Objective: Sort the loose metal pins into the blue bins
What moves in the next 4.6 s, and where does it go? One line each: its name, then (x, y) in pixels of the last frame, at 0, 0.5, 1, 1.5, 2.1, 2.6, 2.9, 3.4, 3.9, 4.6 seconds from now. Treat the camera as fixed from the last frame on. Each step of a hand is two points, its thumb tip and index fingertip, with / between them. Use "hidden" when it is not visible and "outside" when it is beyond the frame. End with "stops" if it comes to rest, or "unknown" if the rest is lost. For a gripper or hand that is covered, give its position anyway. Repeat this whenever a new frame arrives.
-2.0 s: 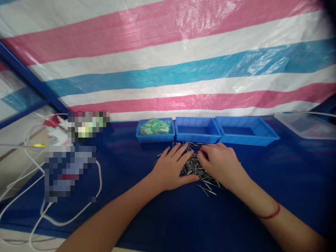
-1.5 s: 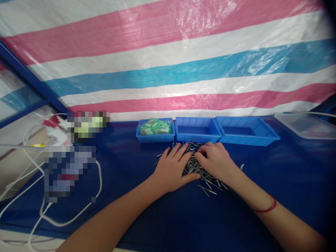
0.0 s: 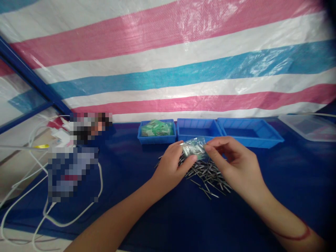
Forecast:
small green-and-clear plastic bag: (193, 148) (193, 152) (191, 162) (181, 146) (156, 127) hidden hidden hidden hidden hidden
left hand: (195, 158)/(193, 152) (192, 157)/(191, 163) (183, 144)/(189, 161) (179, 146)/(180, 145) (147, 126)/(152, 124) (169, 129)/(172, 125) (172, 130)/(171, 130) (174, 151)/(177, 138) (180, 187)/(174, 150) (202, 181)/(192, 152)
right hand: (208, 149)/(209, 148) (198, 158)/(195, 158) (205, 163)/(193, 158) (200, 152)/(196, 144) (199, 152)/(194, 145) (197, 155)/(193, 148) (196, 157)/(191, 151) (210, 177)/(204, 153) (233, 200)/(228, 153) (196, 179)/(190, 152)

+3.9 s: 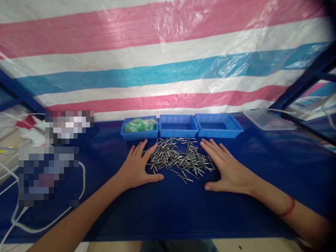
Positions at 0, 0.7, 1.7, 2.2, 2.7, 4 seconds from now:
pile of loose metal pins: (178, 158) (173, 158) (172, 153) (172, 154) (172, 156) (179, 161)
left hand: (161, 178)/(157, 145) (180, 170)/(172, 146) (177, 158)/(170, 149) (178, 160)/(171, 149) (179, 162)/(171, 151) (177, 190)/(176, 148)
right hand: (206, 184)/(202, 144) (176, 170)/(170, 146) (173, 162)/(170, 143) (172, 164)/(168, 144) (173, 164)/(168, 150) (191, 186)/(183, 148)

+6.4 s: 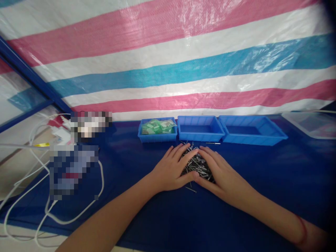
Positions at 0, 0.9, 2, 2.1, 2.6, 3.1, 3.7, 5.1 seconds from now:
left hand: (200, 177)/(198, 152) (195, 213)/(203, 162) (167, 138)/(169, 136) (166, 139)/(169, 136) (178, 149)/(181, 147) (181, 154)/(184, 152) (196, 190)/(193, 151) (197, 163)/(196, 164)
right hand: (197, 177)/(196, 152) (205, 138)/(195, 131) (203, 138)/(194, 133) (205, 137)/(198, 129) (213, 137)/(211, 129) (217, 139)/(218, 124) (208, 169)/(207, 156) (197, 162)/(193, 159)

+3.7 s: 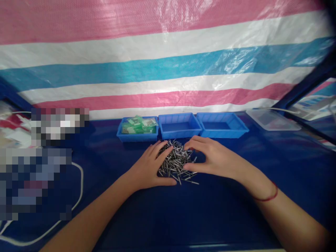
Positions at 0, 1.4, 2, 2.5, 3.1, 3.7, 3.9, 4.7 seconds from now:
single metal pin: hidden (174, 155) (171, 153) (180, 119) hidden hidden hidden hidden
left hand: (175, 186)/(173, 148) (175, 160)/(175, 161) (170, 156)/(168, 156) (154, 168)/(152, 160) (141, 184)/(143, 173) (148, 173)/(151, 173) (157, 169)/(159, 170) (174, 153)/(176, 151)
right hand: (185, 165)/(185, 152) (175, 159)/(171, 156) (177, 156)/(172, 154) (184, 121)/(182, 121) (180, 148)/(176, 143) (181, 149)/(177, 146) (180, 150)/(176, 149) (177, 153)/(175, 150)

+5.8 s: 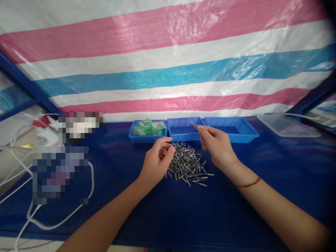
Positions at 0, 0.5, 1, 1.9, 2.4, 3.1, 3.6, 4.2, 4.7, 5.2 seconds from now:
single metal pin: hidden hidden hidden hidden hidden (182, 151) (182, 150) (195, 129) hidden hidden
left hand: (173, 150)/(172, 141) (177, 159)/(181, 152) (177, 160)/(181, 154) (178, 156)/(184, 150) (177, 155)/(179, 153) (180, 154)/(180, 152) (177, 152)/(177, 151) (174, 150)/(176, 144) (178, 159)/(179, 154) (177, 151)/(178, 152)

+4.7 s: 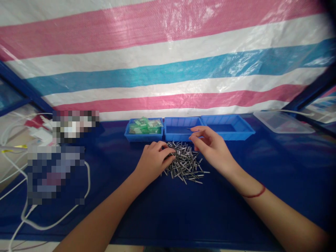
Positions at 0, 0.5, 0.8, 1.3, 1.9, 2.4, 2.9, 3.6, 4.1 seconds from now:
single metal pin: hidden (174, 147) (175, 151) (178, 147) (185, 132) hidden hidden hidden hidden
left hand: (175, 157)/(175, 153) (173, 150)/(174, 150) (174, 151)/(175, 151) (173, 151)/(175, 149) (172, 151)/(174, 145) (175, 160)/(176, 156) (170, 157)/(172, 153) (167, 154)/(164, 154) (173, 151)/(174, 156)
right hand: (192, 137)/(191, 131) (182, 151)/(179, 147) (176, 160)/(174, 164) (180, 152)/(182, 150) (188, 137)/(188, 134) (194, 135)/(193, 128) (188, 141)/(188, 136) (184, 146)/(183, 143) (177, 153)/(176, 155)

